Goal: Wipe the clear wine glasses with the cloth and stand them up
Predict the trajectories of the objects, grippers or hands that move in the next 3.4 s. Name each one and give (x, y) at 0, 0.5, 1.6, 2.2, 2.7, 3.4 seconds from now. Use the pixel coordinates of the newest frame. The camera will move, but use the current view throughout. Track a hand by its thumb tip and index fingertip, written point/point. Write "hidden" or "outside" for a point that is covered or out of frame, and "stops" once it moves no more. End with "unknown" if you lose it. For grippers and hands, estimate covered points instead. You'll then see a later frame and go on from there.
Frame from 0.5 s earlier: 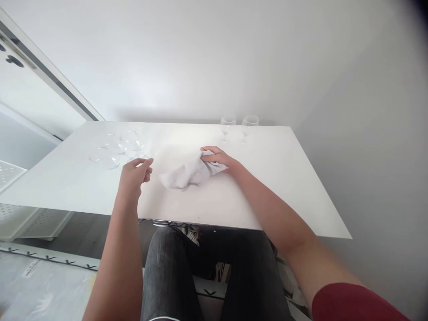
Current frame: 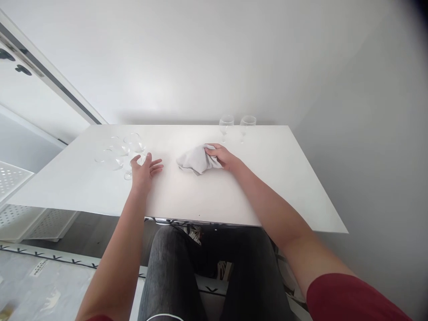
white cloth: (197, 160) (195, 156) (204, 147) (203, 147) (205, 148) (214, 132)
clear wine glass: (136, 146) (167, 132) (193, 140) (195, 141) (196, 142) (208, 137)
left hand: (151, 153)/(142, 154) (155, 126)/(168, 132) (196, 140)/(200, 135) (196, 140)/(200, 135) (197, 142)/(200, 135) (191, 134)/(195, 131)
right hand: (202, 149)/(203, 149) (205, 146)/(205, 146) (205, 152)/(206, 128) (204, 154)/(202, 131) (206, 152)/(205, 129) (210, 147)/(197, 136)

